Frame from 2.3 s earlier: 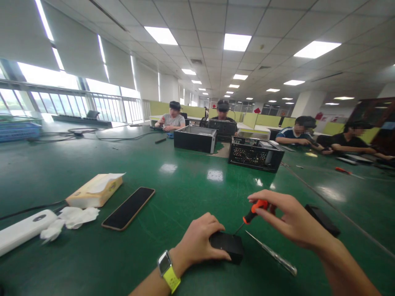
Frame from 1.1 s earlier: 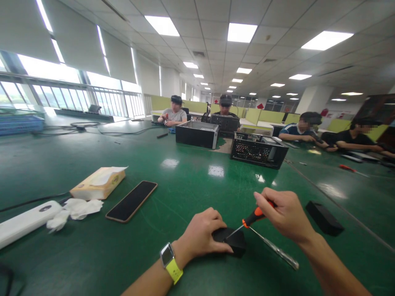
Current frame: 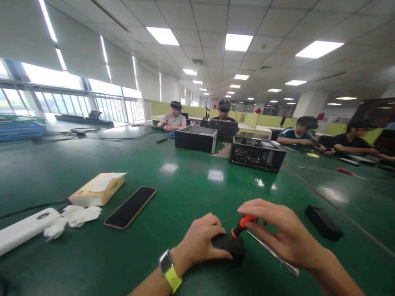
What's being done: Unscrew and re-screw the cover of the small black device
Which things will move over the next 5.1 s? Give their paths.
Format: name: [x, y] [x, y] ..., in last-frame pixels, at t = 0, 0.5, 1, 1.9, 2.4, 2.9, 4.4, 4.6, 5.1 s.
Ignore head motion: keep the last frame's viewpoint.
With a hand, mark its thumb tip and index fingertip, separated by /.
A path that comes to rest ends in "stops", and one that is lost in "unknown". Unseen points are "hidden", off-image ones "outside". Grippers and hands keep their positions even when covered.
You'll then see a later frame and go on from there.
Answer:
orange and black screwdriver: [238, 229] [241, 232] [247, 237] [249, 217] stops
clear-handled tester screwdriver: [275, 256] [275, 256] [275, 256] [275, 256] [270, 259] [269, 255] stops
left hand: [233, 263]/[228, 236] [233, 263]/[228, 237] [233, 262]/[227, 236] [233, 261]/[227, 237] [231, 255]/[227, 237] [231, 255]/[227, 238] [235, 274]/[221, 237] [231, 261]/[224, 237] [233, 268]/[231, 237]
right hand: [250, 226]/[238, 216] [251, 225]/[242, 218] [251, 227]/[244, 223] [260, 211]/[259, 212] [278, 271]/[281, 272] [267, 256]/[271, 261] [273, 267]/[267, 235] [247, 255]/[245, 223] [240, 258]/[237, 245]

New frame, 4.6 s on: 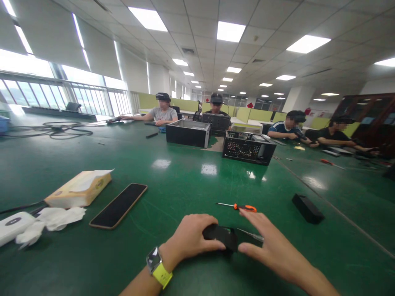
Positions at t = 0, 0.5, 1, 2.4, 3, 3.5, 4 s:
orange and black screwdriver: [239, 207] [239, 207] [239, 207] [239, 207] [239, 207] [259, 202] [254, 213]
small black device: [220, 238] [222, 239] [223, 239] [285, 194] stops
small black device: [308, 208] [308, 208] [308, 208] [315, 200] [219, 240] stops
left hand: [225, 251]/[217, 229] [227, 258]/[224, 228] [220, 254]/[217, 229] [211, 218]/[211, 208] [222, 251]/[221, 229] [222, 248]/[220, 228] [222, 247]/[220, 229]
right hand: [240, 245]/[238, 214] [233, 248]/[230, 235] [231, 258]/[229, 231] [308, 198]/[316, 197] [247, 212]/[246, 201] [262, 199]/[261, 204] [261, 206]/[262, 213]

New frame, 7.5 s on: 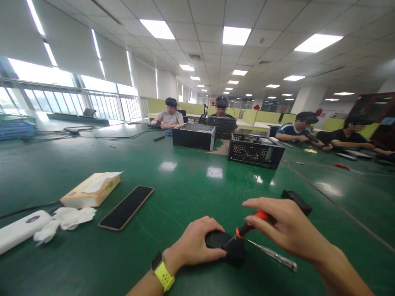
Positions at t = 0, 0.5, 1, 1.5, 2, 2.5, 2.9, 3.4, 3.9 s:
orange and black screwdriver: [244, 229] [244, 228] [244, 232] [283, 215] [284, 253] [288, 259] [284, 257] [274, 254] [293, 280]
left hand: [226, 257]/[226, 236] [227, 255]/[224, 237] [227, 255]/[224, 236] [228, 254]/[226, 238] [228, 249]/[227, 238] [234, 261]/[225, 245] [232, 259]/[222, 246] [237, 265]/[226, 241] [233, 260]/[228, 234]
right hand: [249, 219]/[242, 212] [256, 223]/[246, 220] [254, 229]/[249, 227] [295, 211]/[288, 210] [300, 255]/[295, 263] [300, 256]/[297, 268] [297, 256]/[293, 268] [273, 263]/[282, 274] [288, 284]/[292, 287]

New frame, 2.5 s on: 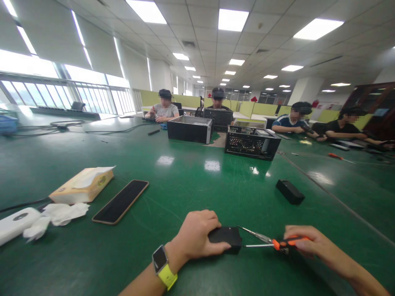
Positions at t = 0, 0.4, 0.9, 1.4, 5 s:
orange and black screwdriver: [281, 244] [277, 242] [267, 240] [284, 263] [335, 205]
small black device: [224, 239] [224, 238] [224, 237] [222, 235] [333, 233]
left hand: [229, 249]/[220, 234] [227, 247]/[218, 235] [232, 252]/[221, 230] [228, 248]/[224, 224] [218, 230]/[218, 222]
right hand: [292, 241]/[289, 252] [289, 241]/[284, 252] [266, 249]/[274, 258] [280, 267]/[283, 269] [320, 202]/[328, 211]

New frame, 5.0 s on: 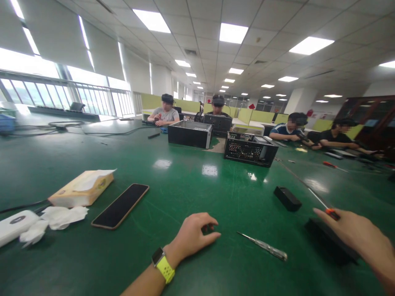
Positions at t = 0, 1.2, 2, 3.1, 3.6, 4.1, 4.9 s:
orange and black screwdriver: [331, 213] [260, 209] [258, 219] [261, 217] [265, 207] [258, 216] [237, 205]
small black device: [288, 198] [209, 215] [215, 230] [218, 233] [219, 234] stops
left hand: [218, 237]/[218, 229] [215, 232]/[213, 205] [217, 238]/[219, 221] [218, 244]/[220, 222] [220, 239]/[220, 227] stops
right hand: [317, 211]/[325, 219] [256, 211]/[256, 214] [256, 222]/[258, 227] [260, 220]/[260, 219] [271, 204]/[266, 208] [264, 208]/[264, 213] [241, 196]/[234, 191]

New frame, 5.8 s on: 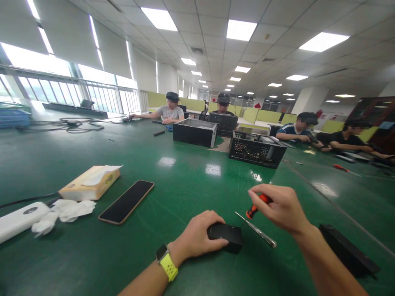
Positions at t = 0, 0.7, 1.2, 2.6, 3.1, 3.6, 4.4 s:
orange and black screwdriver: [252, 210] [252, 201] [253, 205] [254, 205] [256, 204] [256, 204] [247, 205]
right hand: [251, 194]/[249, 198] [264, 191]/[259, 188] [258, 193]/[254, 192] [262, 193]/[258, 194] [263, 192]/[258, 192] [263, 194]/[259, 194] [248, 199]/[243, 191]

